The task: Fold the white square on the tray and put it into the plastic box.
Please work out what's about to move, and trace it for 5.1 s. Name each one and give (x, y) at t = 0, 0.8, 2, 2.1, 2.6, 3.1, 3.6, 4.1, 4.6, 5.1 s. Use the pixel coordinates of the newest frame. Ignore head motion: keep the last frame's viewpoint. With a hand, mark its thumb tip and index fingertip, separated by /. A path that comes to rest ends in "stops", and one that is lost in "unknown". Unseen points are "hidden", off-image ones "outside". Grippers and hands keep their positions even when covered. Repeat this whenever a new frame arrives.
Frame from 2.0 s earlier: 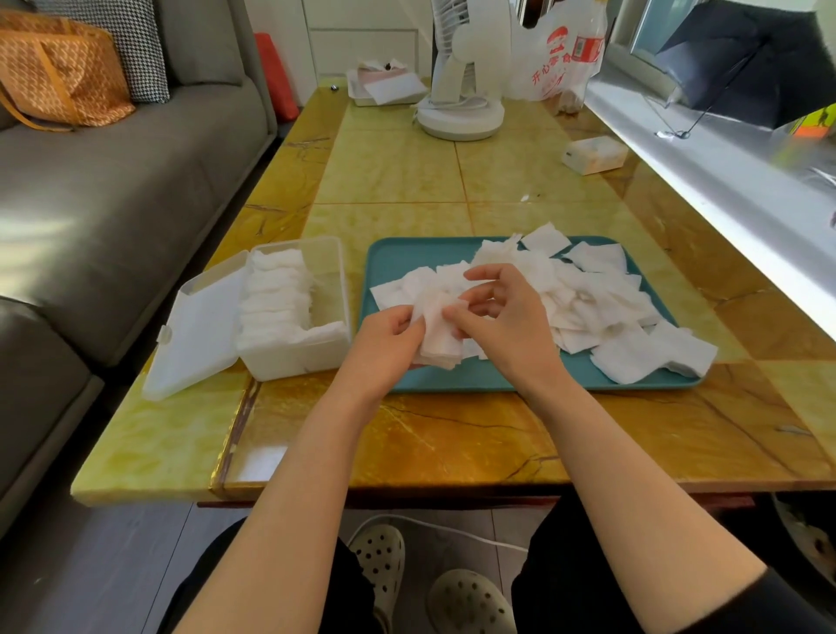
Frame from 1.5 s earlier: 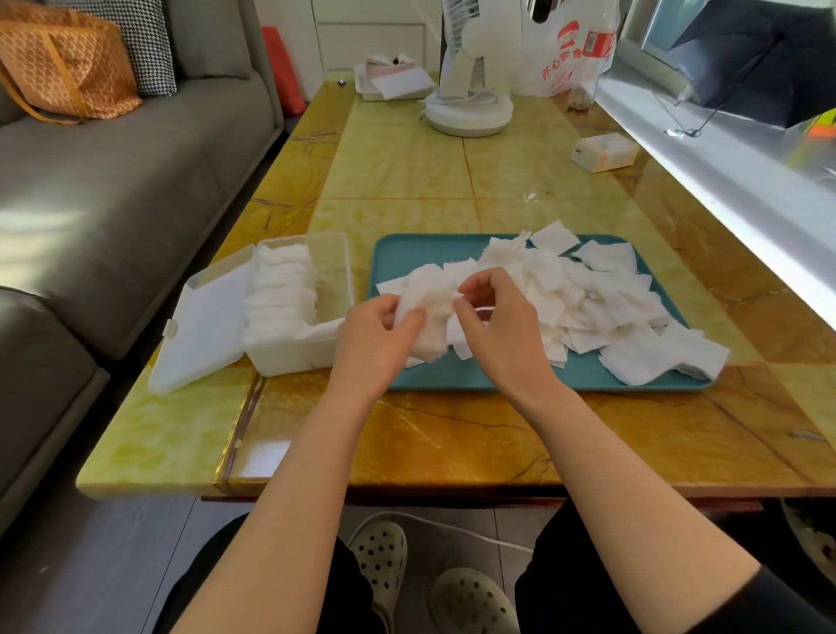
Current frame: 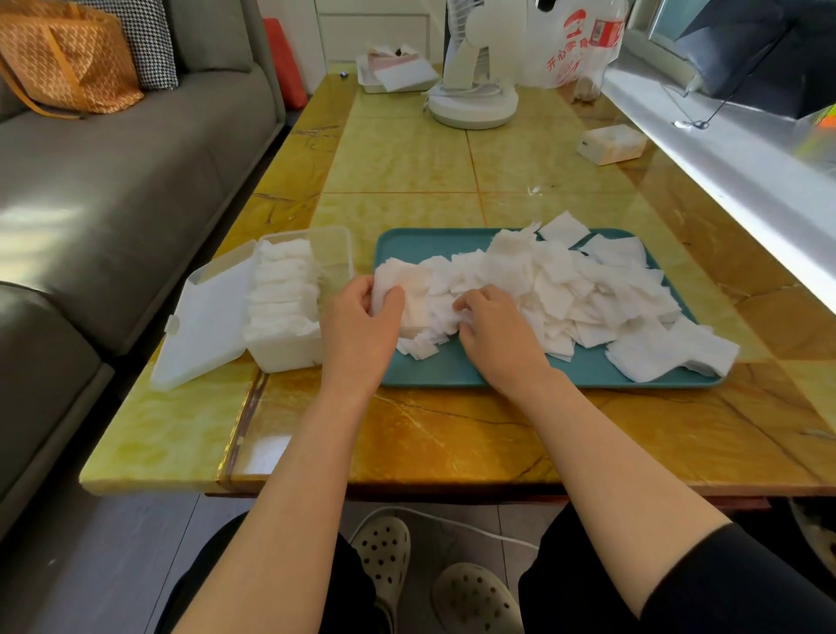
stack of white cotton squares: (404, 295) (404, 299) (405, 295) (401, 294) (399, 299) (404, 299) (427, 310) (434, 311) (425, 309) (447, 341)
white cotton square: hidden hidden (457, 314) (470, 310) (501, 317) (493, 268) (445, 297) (450, 314) hidden hidden
left hand: (394, 285)/(396, 295) (400, 286)/(407, 288) (397, 282)/(400, 279) (392, 281)/(398, 285) (388, 285)/(392, 290) (397, 287)/(399, 289) (434, 290)/(440, 286) (439, 276)/(449, 301) (429, 306)/(425, 307) (454, 304)/(464, 322)
right hand: (467, 316)/(457, 299) (461, 312)/(459, 305) (465, 291)/(467, 298) (489, 285)/(490, 292) (494, 291)/(494, 291) (518, 248)/(517, 250) (455, 293)/(454, 295) (456, 295)/(461, 295) (454, 300)/(452, 287) (456, 310)/(453, 295)

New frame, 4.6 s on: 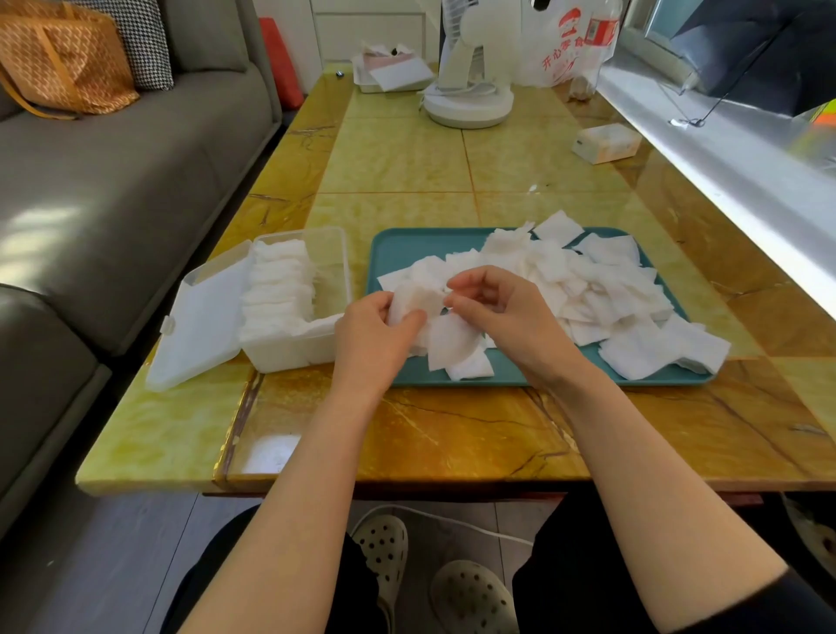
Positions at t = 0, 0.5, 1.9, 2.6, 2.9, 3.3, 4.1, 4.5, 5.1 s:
stack of white cotton squares: (418, 309) (441, 340) (444, 321) (436, 317) (428, 321) (374, 257) (316, 314) stops
white cotton square: (469, 365) (469, 365) (469, 365) (469, 365) (469, 365) (469, 365) (469, 365) (469, 365) (423, 325)
left hand: (423, 305)/(418, 306) (448, 303)/(457, 320) (441, 302)/(451, 295) (435, 306)/(437, 287) (428, 316)/(431, 301) (316, 313)/(316, 296) (298, 318)/(308, 313) (287, 322)/(302, 301) (326, 315)/(344, 305)
right hand: (447, 299)/(445, 286) (449, 310)/(446, 295) (456, 296)/(457, 292) (451, 289)/(453, 267) (427, 317)/(420, 303) (381, 255)/(393, 247) (316, 304)/(323, 306) (332, 288)/(315, 287) (410, 320)/(417, 324)

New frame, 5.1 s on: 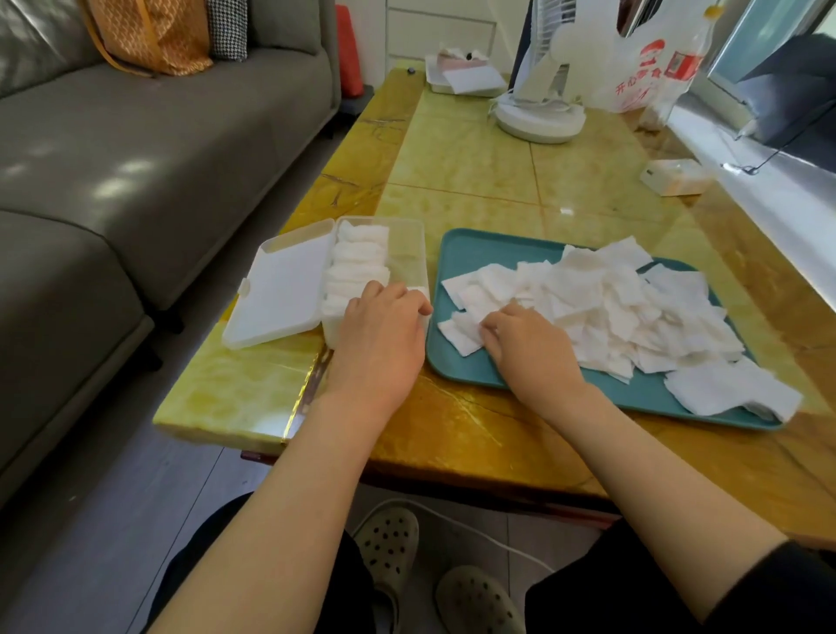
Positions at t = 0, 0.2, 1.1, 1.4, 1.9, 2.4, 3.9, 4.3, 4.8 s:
white cotton square: (486, 327) (495, 309) (482, 323) (491, 311) (487, 319) (487, 324) (482, 305) (474, 305) (477, 314)
left hand: (414, 302)/(428, 295) (448, 306)/(463, 300) (478, 305)/(504, 305) (458, 292)/(484, 305) (471, 294)/(496, 298) (486, 299)/(499, 299) (483, 292)/(501, 291) (472, 287)/(489, 291) (479, 294)/(489, 300)
right hand: (483, 319)/(484, 325) (505, 308)/(501, 313) (492, 313)/(494, 299) (529, 294)/(535, 286) (508, 301)/(506, 303) (512, 297)/(504, 304) (480, 317)/(491, 292) (503, 307)/(500, 310) (507, 295)/(489, 296)

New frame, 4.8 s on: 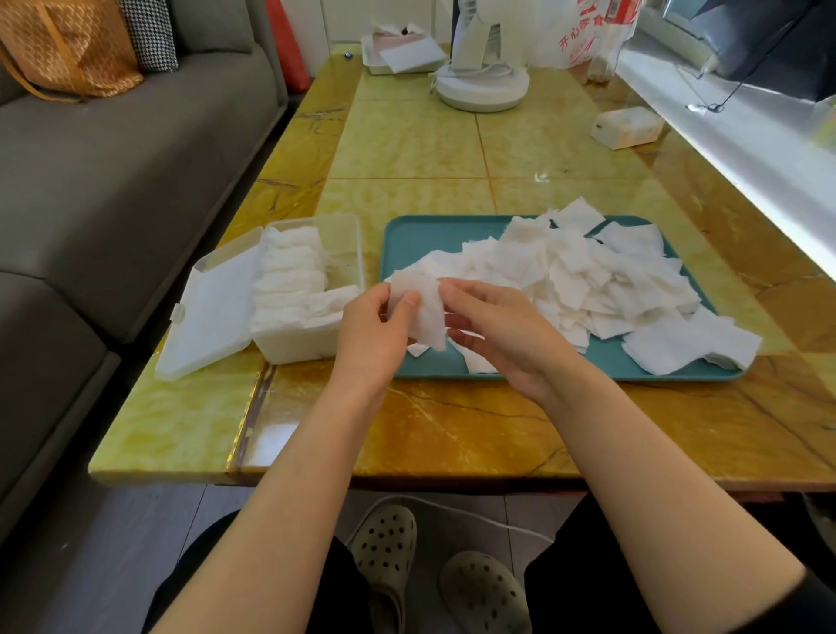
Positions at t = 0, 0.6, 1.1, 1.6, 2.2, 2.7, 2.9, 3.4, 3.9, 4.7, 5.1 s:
white cotton square: (418, 306) (417, 306) (420, 298) (426, 299) (424, 301) (441, 307) (440, 302) (444, 296) stops
left hand: (411, 286)/(424, 290) (404, 287)/(417, 293) (411, 288)/(427, 294) (425, 285)/(434, 305) (407, 285)/(426, 287) (439, 271)/(456, 286) (424, 280)/(448, 284) (419, 280)/(442, 281) (427, 254)/(460, 282) (431, 284)/(446, 285) (414, 296)/(423, 281)
right hand: (438, 283)/(423, 287) (442, 282)/(435, 286) (407, 312)/(418, 290) (427, 293)/(422, 313) (470, 267)/(454, 279) (450, 278)/(447, 299) (453, 275)/(449, 299) (463, 272)/(458, 295) (469, 275)/(466, 299) (460, 262)/(456, 264) (463, 273)/(459, 292)

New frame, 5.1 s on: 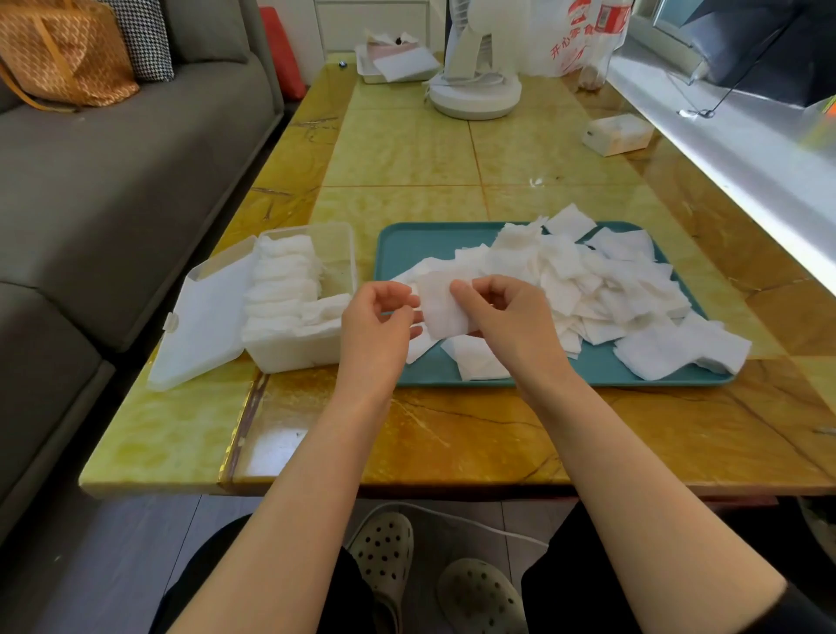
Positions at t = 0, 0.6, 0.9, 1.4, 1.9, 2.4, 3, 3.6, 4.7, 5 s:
white cotton square: (440, 303) (442, 309) (434, 304) (422, 304) (421, 305) (420, 315) (425, 318) (432, 329) (422, 312) (415, 305)
white cotton square: (475, 357) (475, 357) (475, 357) (475, 357) (475, 349) (470, 300) (470, 319) (453, 345) hidden hidden
left hand: (406, 303)/(415, 289) (421, 297)/(434, 296) (415, 278)/(433, 285) (402, 288)/(403, 287) (402, 288)/(406, 284) (405, 293)/(407, 286) (410, 297)/(417, 285) (428, 307)/(451, 303) (421, 300)/(433, 301) (411, 295)/(420, 316)
right hand: (454, 281)/(450, 300) (443, 282)/(443, 301) (440, 286)/(438, 296) (467, 356)/(474, 320) (473, 350)/(487, 327) (494, 276)/(492, 273) (489, 296)/(479, 302) (455, 318)/(455, 323) (474, 308)/(476, 300) (435, 349)/(445, 339)

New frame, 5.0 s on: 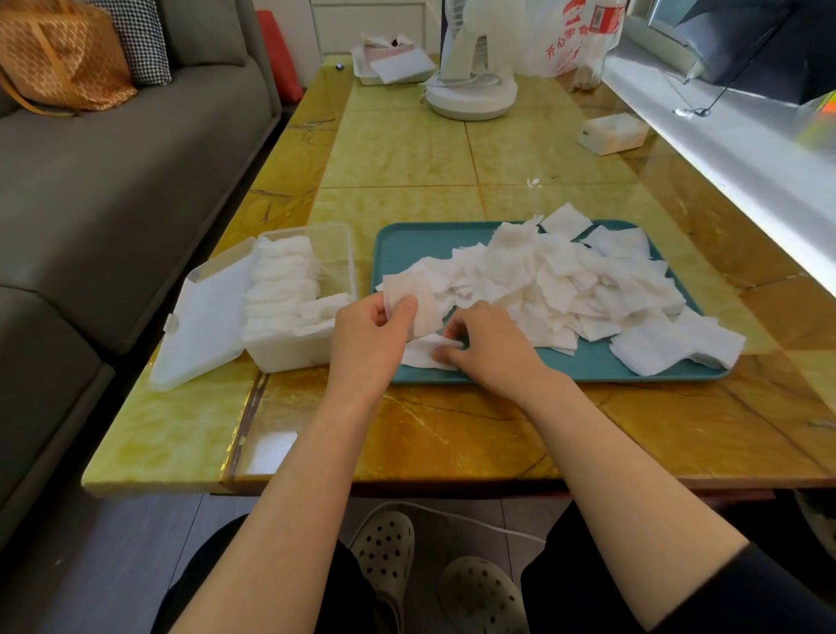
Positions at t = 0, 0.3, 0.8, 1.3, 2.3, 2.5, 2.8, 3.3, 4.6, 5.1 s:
white cotton square: (413, 303) (406, 301) (413, 310) (419, 309) (387, 301) (387, 302) (406, 315) (425, 327) (390, 302) (384, 297)
white cotton square: (431, 352) (476, 274) (467, 281) (431, 305) hidden hidden hidden hidden hidden hidden
white cotton square: (419, 348) (419, 348) (419, 348) (419, 348) (416, 348) (444, 295) (422, 317) hidden hidden hidden
white cotton square: hidden hidden hidden hidden (426, 273) (426, 273) (426, 273) (426, 273) (426, 297) (396, 279)
left hand: (409, 294)/(418, 315) (403, 293)/(412, 308) (416, 288)/(422, 308) (408, 292)/(435, 305) (381, 286)/(380, 313) (387, 288)/(383, 299) (413, 306)/(424, 299) (431, 286)/(441, 316) (390, 292)/(389, 314) (393, 284)/(394, 319)
right hand: (433, 347)/(443, 337) (473, 281)/(474, 281) (464, 285)/(464, 296) (427, 302)/(424, 327) (421, 343)/(435, 340) (454, 296)/(460, 280) (431, 301)/(438, 300) (431, 301)/(439, 305) (449, 270)/(449, 280) (400, 306)/(400, 297)

